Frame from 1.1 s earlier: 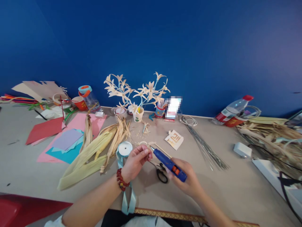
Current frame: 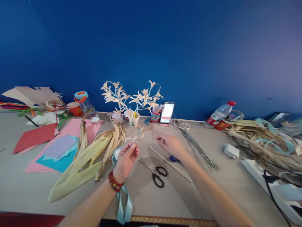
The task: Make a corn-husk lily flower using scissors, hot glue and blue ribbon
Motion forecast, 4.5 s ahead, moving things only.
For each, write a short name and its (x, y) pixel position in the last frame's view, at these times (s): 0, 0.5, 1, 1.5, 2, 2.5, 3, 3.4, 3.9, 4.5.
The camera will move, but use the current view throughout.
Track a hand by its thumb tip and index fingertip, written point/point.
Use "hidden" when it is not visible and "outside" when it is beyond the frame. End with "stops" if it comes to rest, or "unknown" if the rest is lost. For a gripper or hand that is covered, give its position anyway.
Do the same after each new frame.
partly assembled corn-husk flower: (133, 142) (133, 141) (135, 142) (137, 144) (137, 144) (137, 144) (138, 144) (141, 147) stops
curled corn-husk petal: (142, 133) (140, 132) (146, 141) (148, 147) stops
left hand: (135, 146)/(134, 147) (135, 146)/(134, 147) (137, 147)/(136, 149) (139, 149)/(138, 150) (139, 149)/(138, 150) (138, 149)/(137, 150) (140, 150)/(139, 150) (142, 151)/(141, 153) stops
right hand: (159, 140)/(158, 140) (144, 135)/(143, 134) (149, 138)/(148, 137) (152, 144)/(150, 143) (153, 146)/(152, 146) (151, 151)/(146, 149) (152, 146)/(154, 147) (152, 152)/(154, 151) (151, 153)/(155, 152) (152, 154)/(151, 156)

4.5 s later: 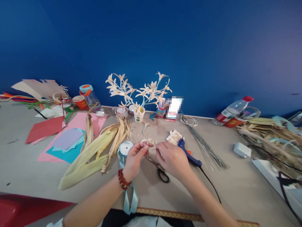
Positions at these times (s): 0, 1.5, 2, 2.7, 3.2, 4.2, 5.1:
partly assembled corn-husk flower: (147, 143) (148, 143) (147, 144) (147, 144) (147, 144) (149, 145) (150, 151)
left hand: (148, 146)/(147, 148) (148, 147)/(148, 149) (149, 149)/(149, 150) (149, 149)/(150, 151) (149, 150)/(149, 151) (150, 151)/(149, 152) (150, 153)/(150, 152)
right hand: (159, 150)/(157, 152) (157, 148)/(155, 149) (154, 145)/(151, 146) (154, 145)/(151, 145) (154, 146)/(153, 144) (156, 147)/(153, 143) (176, 159)/(175, 167)

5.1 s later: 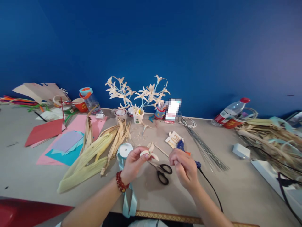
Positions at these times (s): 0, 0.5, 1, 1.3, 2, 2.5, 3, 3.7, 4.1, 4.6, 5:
blue hot glue gun: (183, 149) (183, 149) (183, 149) (183, 149) (185, 154) (187, 150) (204, 144) (167, 171) stops
partly assembled corn-husk flower: (149, 153) (146, 149) (145, 148) (146, 147) (144, 143) (145, 144) stops
left hand: (149, 155)/(149, 154) (145, 151)/(145, 151) (145, 151)/(144, 150) (146, 151)/(145, 150) (144, 148)/(142, 146) (145, 149)/(143, 147) (146, 149)/(144, 147) (147, 149)/(145, 151) stops
right hand: (175, 160)/(173, 169) (172, 164)/(168, 165) (177, 166)/(178, 174) (182, 173)/(187, 185) (191, 161)/(188, 151) (191, 157)/(185, 150) (199, 147)/(192, 146) (166, 176)/(165, 172) (164, 174)/(166, 174) stops

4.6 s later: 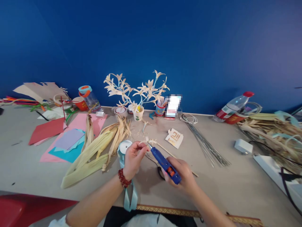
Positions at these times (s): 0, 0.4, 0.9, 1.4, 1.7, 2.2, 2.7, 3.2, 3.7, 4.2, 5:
blue hot glue gun: (165, 165) (165, 166) (164, 165) (164, 165) (169, 159) (182, 150) stops
partly assembled corn-husk flower: (146, 142) (146, 142) (146, 142) (146, 142) (145, 142) (138, 135) (141, 136) (143, 138) (143, 138) (144, 141) (147, 142)
curled corn-husk petal: (152, 142) (152, 142) (152, 142) (152, 142) (152, 142) (152, 142) (151, 141) (151, 141) (152, 140) (149, 143) (150, 150)
left hand: (147, 147)/(146, 148) (147, 147)/(146, 148) (147, 146)/(146, 148) (148, 147)/(146, 147) (146, 146)/(145, 147) (139, 140)/(137, 140) (141, 141)/(140, 142) (143, 142)/(142, 144) (143, 143)/(142, 144) (145, 144)/(144, 145) (146, 144)/(145, 146)
right hand: (164, 170)/(167, 171) (164, 170)/(167, 171) (164, 172)/(168, 172) (164, 171)/(168, 172) (169, 166)/(170, 163) (187, 157)/(184, 148) (155, 141)/(152, 137) (155, 141)/(151, 137) (156, 139)/(153, 138) (154, 144)/(152, 145) (155, 149)/(152, 150)

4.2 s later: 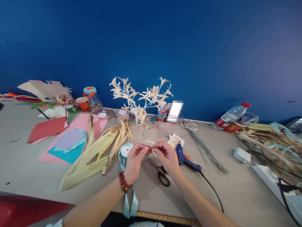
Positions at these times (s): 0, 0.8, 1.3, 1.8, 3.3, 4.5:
partly assembled corn-husk flower: (147, 144) (149, 146) (150, 147) (149, 148) (149, 148) (154, 155)
curled corn-husk petal: (152, 146) (154, 153) (153, 149) (150, 149) hidden hidden
left hand: (148, 147)/(147, 149) (148, 148)/(147, 150) (151, 150)/(149, 153) (151, 150)/(149, 153) (151, 151)/(148, 153) (150, 156)/(152, 155)
right hand: (156, 149)/(154, 149) (158, 154)/(155, 154) (156, 149)/(154, 149) (156, 149)/(155, 149) (154, 151)/(156, 152) (155, 156)/(159, 154)

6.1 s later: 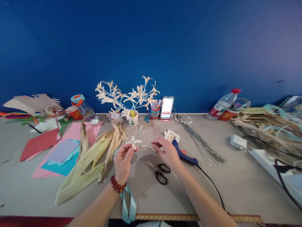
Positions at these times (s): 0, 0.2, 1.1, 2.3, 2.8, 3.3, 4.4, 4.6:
blue hot glue gun: (180, 152) (180, 152) (180, 152) (186, 144) (186, 171) (189, 171) (158, 170) (157, 170)
partly assembled corn-husk flower: (134, 143) (134, 142) (140, 149) (142, 148) (142, 152) (146, 155) (142, 147) (142, 147)
left hand: (132, 147)/(132, 146) (133, 147)/(132, 146) (141, 153)/(140, 152) (141, 152)/(141, 152) (143, 154)/(141, 155) (144, 157)/(144, 156) (141, 151)/(139, 153) (141, 151)/(139, 153)
right hand: (154, 145)/(152, 145) (149, 145)/(149, 145) (155, 151)/(151, 151) (188, 148)/(182, 147) (182, 175)/(177, 165) (178, 174)/(173, 171) (158, 175)/(157, 173) (158, 175)/(158, 173)

